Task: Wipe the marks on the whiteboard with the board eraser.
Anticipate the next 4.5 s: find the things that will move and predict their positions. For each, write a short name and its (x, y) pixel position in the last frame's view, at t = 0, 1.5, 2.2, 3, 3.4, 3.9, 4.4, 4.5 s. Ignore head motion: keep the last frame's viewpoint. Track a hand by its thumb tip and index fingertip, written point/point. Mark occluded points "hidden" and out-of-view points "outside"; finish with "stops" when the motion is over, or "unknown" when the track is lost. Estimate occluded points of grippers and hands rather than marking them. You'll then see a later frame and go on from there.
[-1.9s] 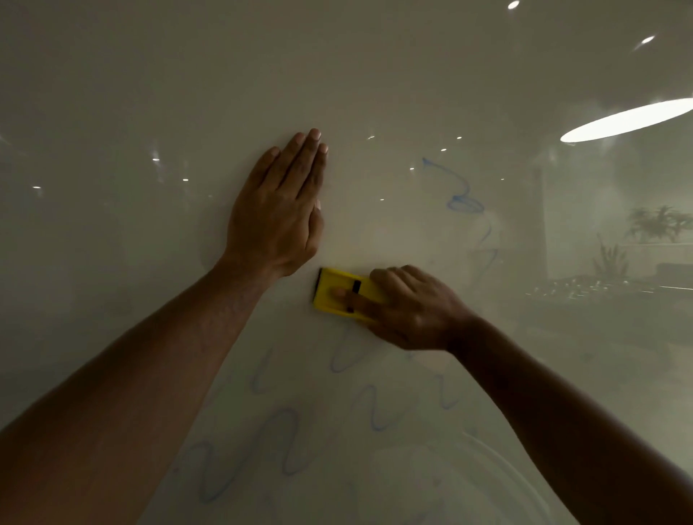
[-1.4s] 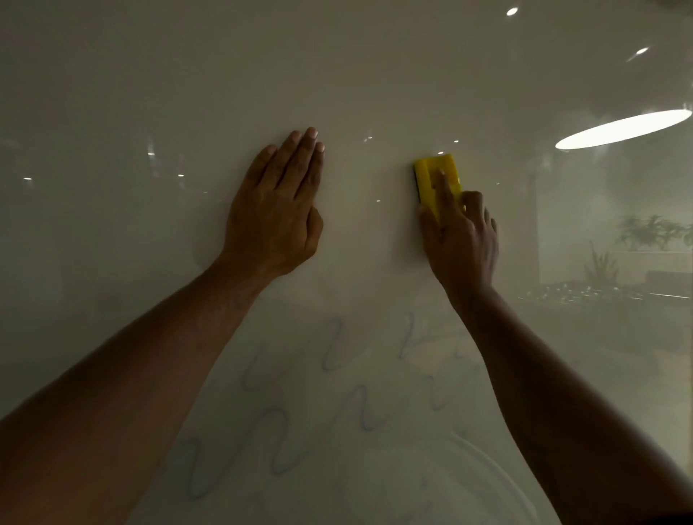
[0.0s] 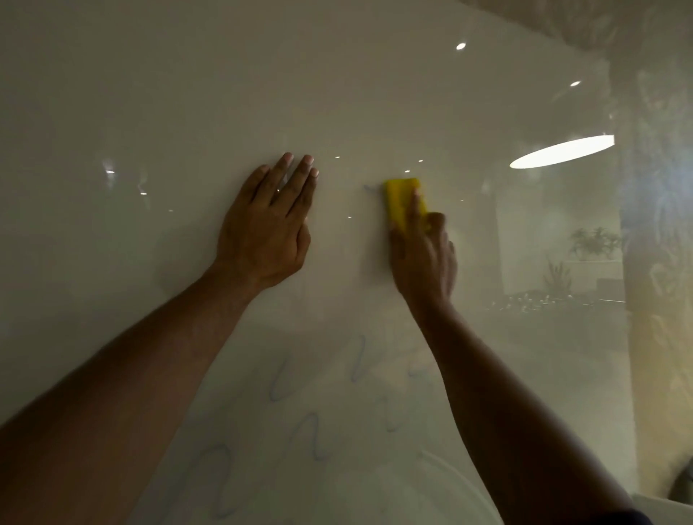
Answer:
yellow board eraser: (407, 209) (433, 273) (404, 249) (424, 322) (402, 339) (297, 369) (272, 373) (189, 419)
left hand: (297, 213)/(305, 163) (306, 247)/(312, 200) (308, 282)/(319, 235) (307, 283)/(318, 238) (295, 290)/(315, 247) (244, 292)/(273, 251) (192, 301)/(225, 257) (179, 303)/(214, 258)
right hand: (400, 228)/(425, 196) (418, 287)/(446, 260) (410, 276)/(431, 243) (406, 343)/(428, 316) (372, 365)/(391, 332) (306, 400)/(301, 365) (244, 424)/(249, 382) (216, 445)/(200, 407)

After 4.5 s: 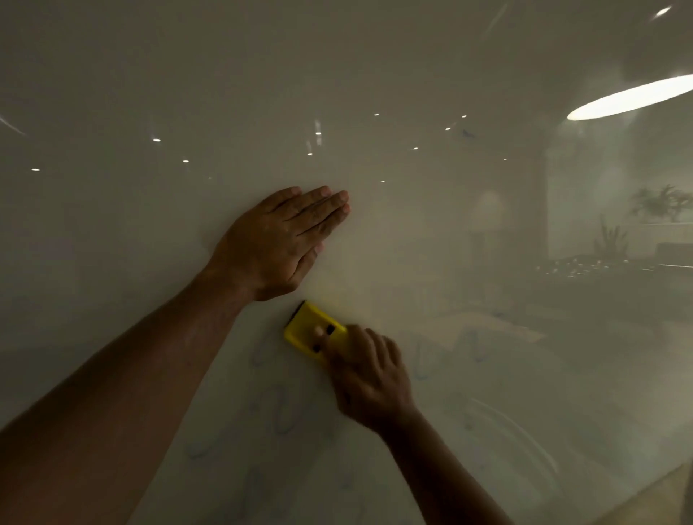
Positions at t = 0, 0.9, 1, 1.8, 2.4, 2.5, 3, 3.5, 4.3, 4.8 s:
yellow board eraser: (322, 336) (470, 292) (459, 298) (514, 314) (477, 158) (497, 148) (462, 143) (510, 238) (483, 342) (507, 351)
left hand: (316, 237)/(342, 198) (303, 242)/(326, 198) (305, 243)/(329, 197) (451, 265)/(471, 229) (406, 176)/(402, 124) (404, 173)/(399, 119) (397, 177)/(395, 126) (414, 205)/(418, 158) (457, 261)/(464, 216) (459, 267)/(466, 219)
right hand: (342, 358)/(332, 325) (457, 314)/(480, 287) (453, 319)/(471, 289) (506, 335)/(526, 305) (474, 184)/(496, 145) (474, 169)/(499, 133) (463, 171)/(474, 130) (488, 266)/(512, 237) (492, 365)/(506, 336) (489, 369)/(523, 344)

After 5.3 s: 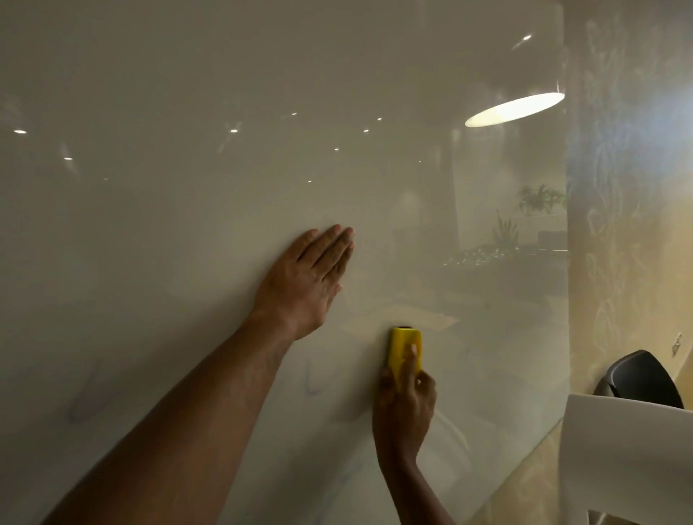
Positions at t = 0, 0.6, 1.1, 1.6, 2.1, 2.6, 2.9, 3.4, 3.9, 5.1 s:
yellow board eraser: (405, 357) (353, 361) (287, 391) (227, 411) (236, 374) (135, 401) (141, 375) (60, 425) (55, 432) (124, 372)
left hand: (342, 278)/(353, 231) (316, 285)/(331, 249) (275, 288)/(297, 250) (226, 288)/(253, 248) (176, 285)/(204, 238) (138, 281)/(169, 231) (103, 276)/(137, 221) (44, 269)/(71, 206) outside/(15, 211) outside
right hand: (385, 374)/(411, 338) (335, 390)/(344, 353) (316, 396)/(320, 353) (261, 411)/(264, 365) (222, 404)/(226, 356) (171, 414)/(155, 366) (179, 388)/(167, 343) (112, 440)/(78, 403) (113, 436)/(75, 409) (126, 409)/(121, 366)

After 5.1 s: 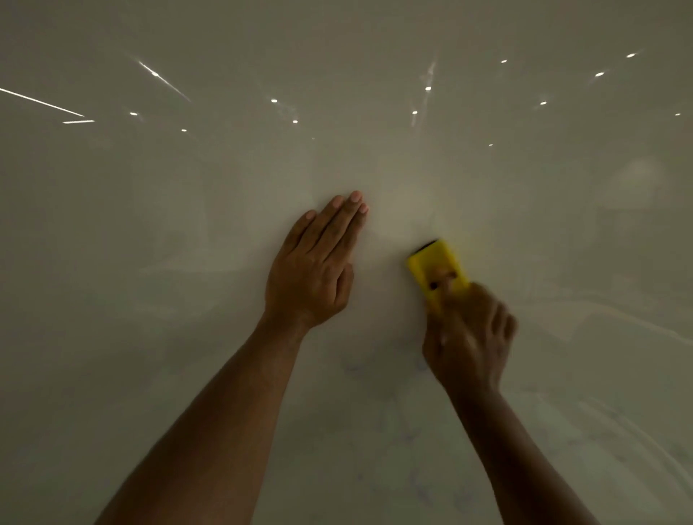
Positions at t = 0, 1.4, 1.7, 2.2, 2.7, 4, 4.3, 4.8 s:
yellow board eraser: (441, 279) (360, 361) (390, 358) (349, 388) (386, 391) (355, 426) (394, 420) (355, 454)
left hand: (341, 252)/(353, 202) (295, 348)/(288, 306) (295, 351)/(288, 310) (296, 357)/(288, 316) (297, 358)/(285, 319) (288, 407)/(286, 370) (288, 409)/(285, 371) (286, 412)/(281, 374)
right hand: (437, 307)/(442, 275) (384, 381)/(360, 353) (387, 396)/(374, 364) (358, 415)/(347, 379) (413, 411)/(402, 374) (354, 457)/(347, 416) (362, 452)/(365, 414) (374, 469)/(340, 441)

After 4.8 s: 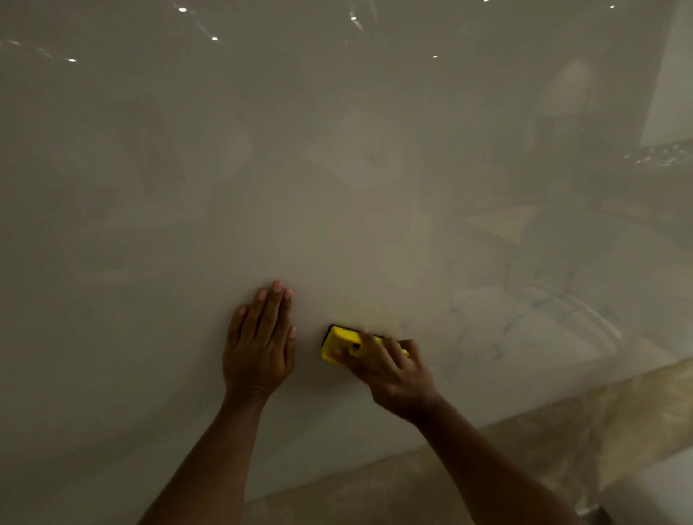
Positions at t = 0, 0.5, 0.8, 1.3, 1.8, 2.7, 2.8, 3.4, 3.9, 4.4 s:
yellow board eraser: (357, 349) (341, 371) (333, 391) (319, 428) (352, 375) (414, 387) (385, 382) (419, 340) (425, 336) (456, 357)
left hand: (286, 324)/(275, 288) (284, 333)/(275, 296) (274, 374)/(273, 341) (271, 379)/(272, 345) (272, 378)/(274, 345) (306, 352)/(307, 318) (311, 347)/(311, 314) (355, 306)/(358, 269) (356, 305)/(359, 267) (362, 305)/(358, 270)
right hand: (375, 358)/(342, 340) (342, 394)/(325, 386) (333, 411)/(318, 402) (322, 436)/(314, 432) (356, 386)/(333, 373) (387, 392)/(417, 367) (368, 399)/(380, 370) (403, 365)/(413, 333) (445, 353)/(442, 320) (450, 384)/(450, 344)

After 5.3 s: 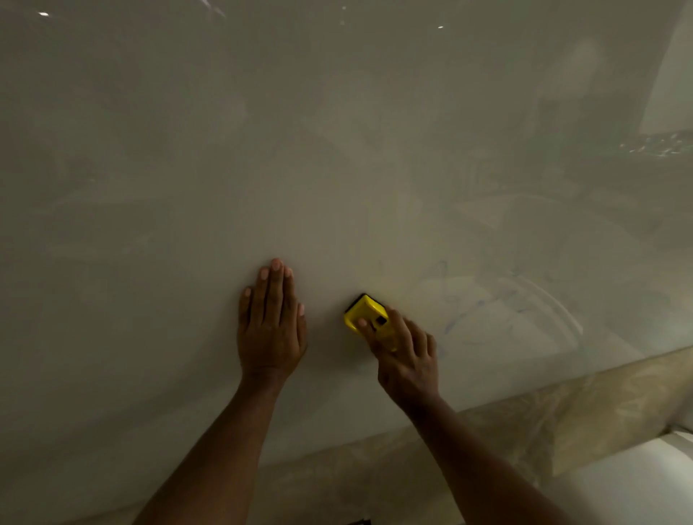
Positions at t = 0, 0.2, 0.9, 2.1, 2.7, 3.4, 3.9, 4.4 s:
yellow board eraser: (374, 322) (364, 377) (396, 294) (468, 268) (449, 250) (413, 334) (405, 353) (436, 299)
left hand: (292, 302)/(274, 267) (293, 303)/(274, 268) (299, 307)/(277, 273) (345, 288)/(319, 255) (335, 295)/(322, 256) (338, 299)/(317, 264) stops
right hand: (387, 349)/(359, 324) (372, 391)/(348, 381) (409, 316)/(390, 290) (452, 288)/(460, 260) (446, 275)/(442, 246) (440, 350)/(417, 324) (425, 372)/(395, 351) (426, 321)/(429, 296)

